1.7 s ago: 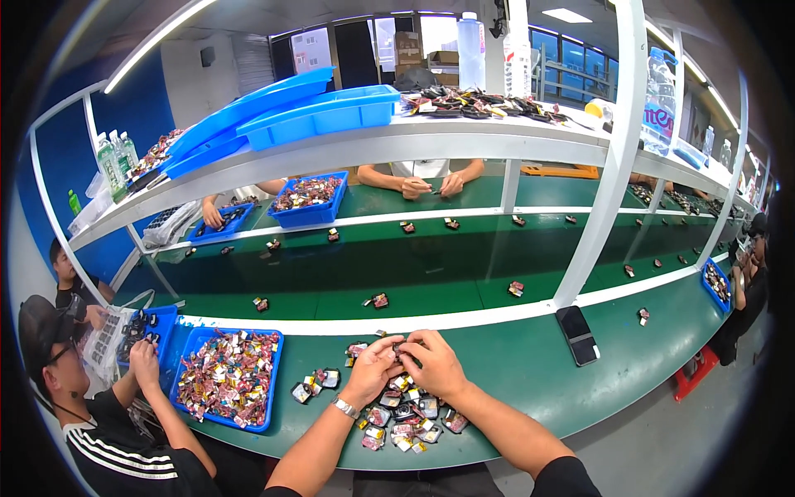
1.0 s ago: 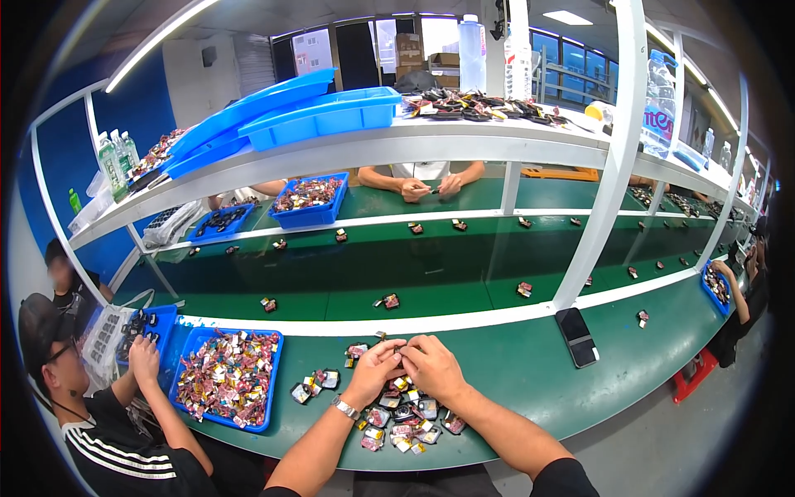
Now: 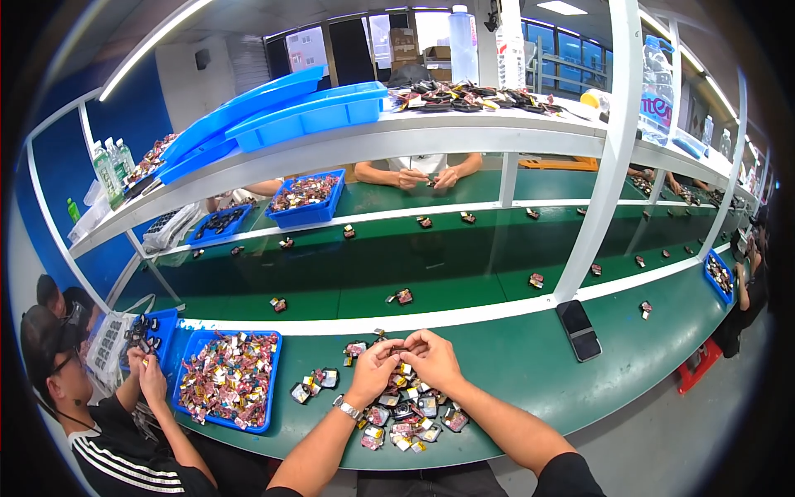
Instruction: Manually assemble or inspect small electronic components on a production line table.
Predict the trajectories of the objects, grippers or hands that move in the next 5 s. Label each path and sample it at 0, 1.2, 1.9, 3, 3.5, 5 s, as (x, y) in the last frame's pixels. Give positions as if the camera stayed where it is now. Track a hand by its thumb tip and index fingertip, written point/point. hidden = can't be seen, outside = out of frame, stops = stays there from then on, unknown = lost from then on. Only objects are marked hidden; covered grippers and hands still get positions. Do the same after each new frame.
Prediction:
small black electronic module with battery: (401, 349) (482, 295) stops
small black electronic module with battery: (402, 297) (401, 348) (405, 354) (404, 354) (400, 355) (402, 340)
left hand: (398, 357)/(403, 343) (379, 335)/(397, 344) (399, 359)/(407, 340) (392, 353)/(402, 342) (393, 354)/(400, 342) (392, 347)/(392, 334)
right hand: (403, 353)/(408, 346) (413, 357)/(406, 327) (412, 364)/(408, 354) (404, 360)/(403, 355) (403, 360)/(397, 353) (406, 338)/(407, 328)

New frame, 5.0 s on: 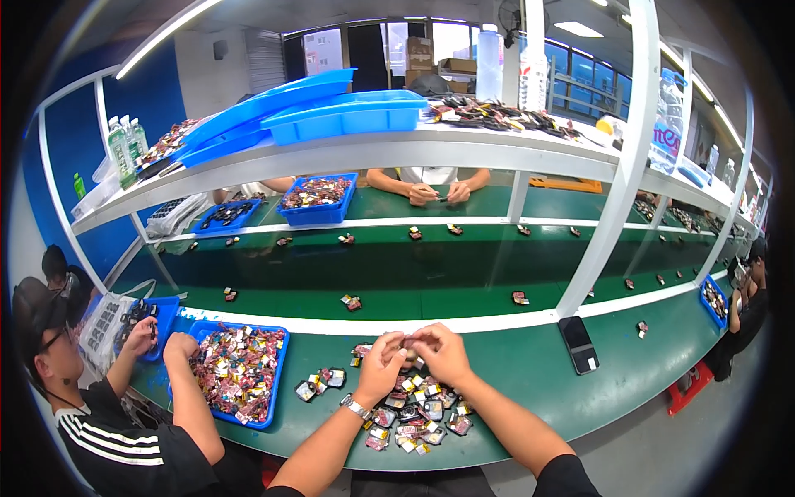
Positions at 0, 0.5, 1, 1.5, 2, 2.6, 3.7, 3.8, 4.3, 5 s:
small black electronic module with battery: (410, 344) (532, 299) stops
small black electronic module with battery: (352, 302) (352, 302) (383, 327) (418, 353) stops
left hand: (403, 349)/(403, 336) (388, 344)/(389, 338) (369, 333)/(371, 332) (401, 349)/(411, 339) (402, 354)/(410, 341) (409, 358)/(416, 344) (404, 355)/(412, 345) stops
right hand: (416, 342)/(418, 332) (385, 306)/(400, 291) (401, 335)/(402, 304) (412, 358)/(419, 344) (419, 361)/(416, 352) (419, 363)/(418, 358) (416, 364)/(413, 355) stops

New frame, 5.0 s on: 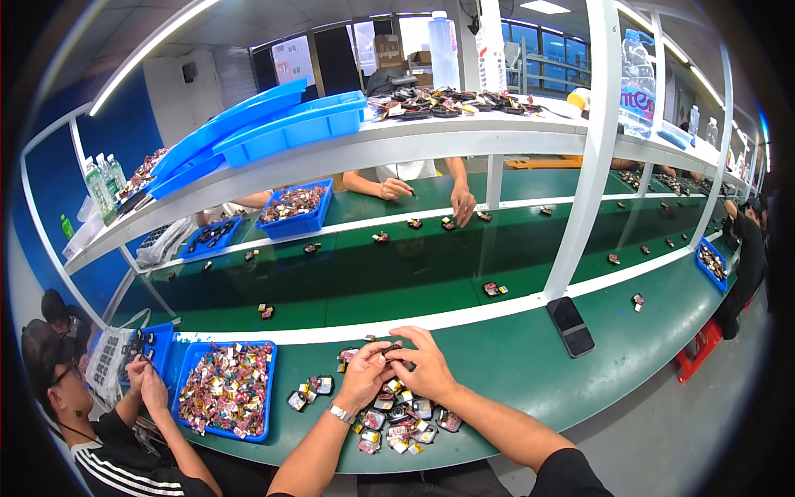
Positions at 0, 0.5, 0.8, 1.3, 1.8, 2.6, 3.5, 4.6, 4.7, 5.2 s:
small black electronic module with battery: (391, 353) (389, 353) (391, 353) (391, 354) (391, 356) (392, 349) (445, 295) stops
small black electronic module with battery: (266, 311) (266, 311) (266, 311) (266, 311) (266, 311) (266, 311) (278, 310) (387, 367) (393, 360) (371, 354)
left hand: (381, 356)/(388, 345) (379, 358)/(386, 345) (380, 358)/(387, 345) (383, 355)/(388, 342) (385, 354)/(392, 344) (386, 353)/(390, 341) (401, 365)/(398, 356) (383, 352)/(398, 352) stops
right hand: (396, 363)/(391, 355) (396, 363)/(394, 356) (394, 363)/(392, 356) (397, 358)/(396, 350) (400, 364)/(397, 356) (393, 365)/(391, 348) (309, 316)/(326, 300) (407, 369)/(390, 350) (406, 365)/(394, 353) (406, 363)/(391, 351)

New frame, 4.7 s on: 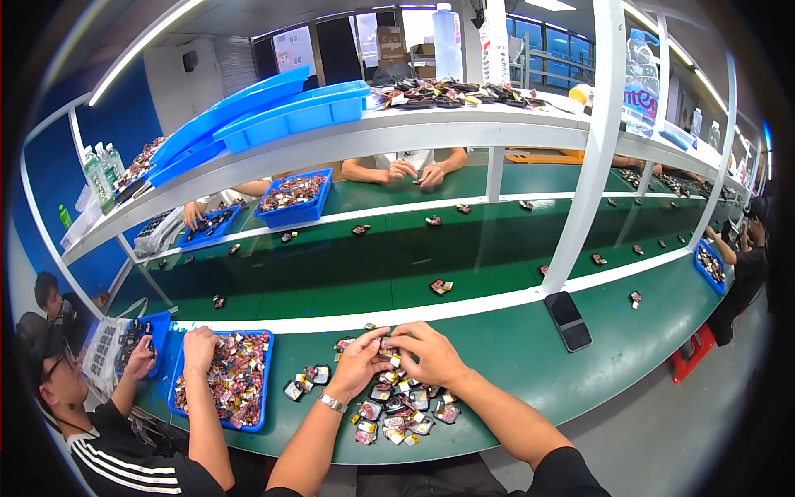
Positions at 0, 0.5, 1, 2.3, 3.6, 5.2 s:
small black electronic module with battery: (388, 348) (376, 342) (378, 342) (385, 342) (376, 334) (425, 329)
left hand: (377, 342)/(389, 334) (376, 343)/(381, 331) (382, 347)/(389, 333) (385, 348)/(393, 336) (382, 350)/(388, 337) (371, 342)/(373, 330)
right hand: (402, 355)/(390, 343) (402, 353)/(387, 340) (398, 356)/(398, 350) (397, 355)/(394, 349) (396, 354)/(392, 346) (385, 353)/(387, 344)

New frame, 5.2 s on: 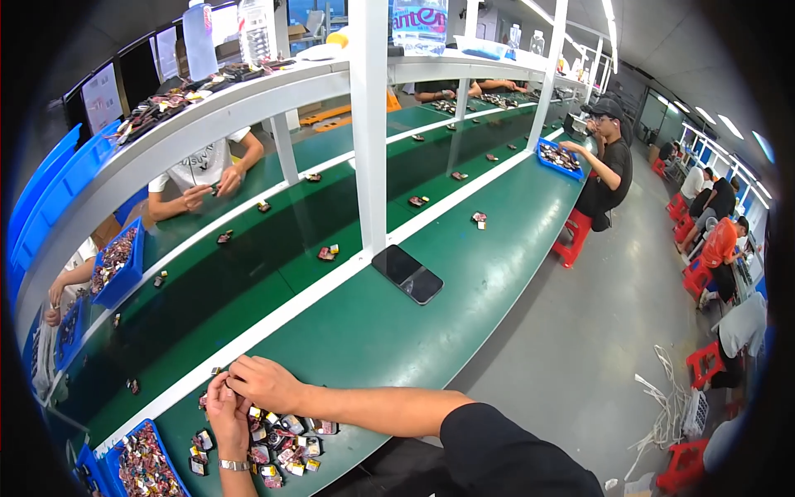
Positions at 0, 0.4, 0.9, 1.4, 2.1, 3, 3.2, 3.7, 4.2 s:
small black electronic module with battery: (226, 376) (229, 378) (216, 310) (199, 331) stops
small black electronic module with battery: hidden hidden (297, 382) (251, 386) (248, 392) (245, 385) stops
left hand: (228, 388)/(225, 374) (223, 388)/(220, 373) (222, 384)/(221, 373) (206, 385)/(207, 380) (234, 382)/(243, 380) (244, 387)/(243, 371) (243, 386)/(242, 370) (246, 392)/(242, 371) (240, 388)/(240, 370)
right hand: (243, 393)/(239, 384) (237, 396)/(232, 386) (246, 309)/(243, 290) (254, 395)/(255, 368) (258, 396)/(235, 374) (260, 393)/(253, 385) (262, 391)/(254, 384) (252, 392)/(248, 387) (250, 390)/(246, 385)

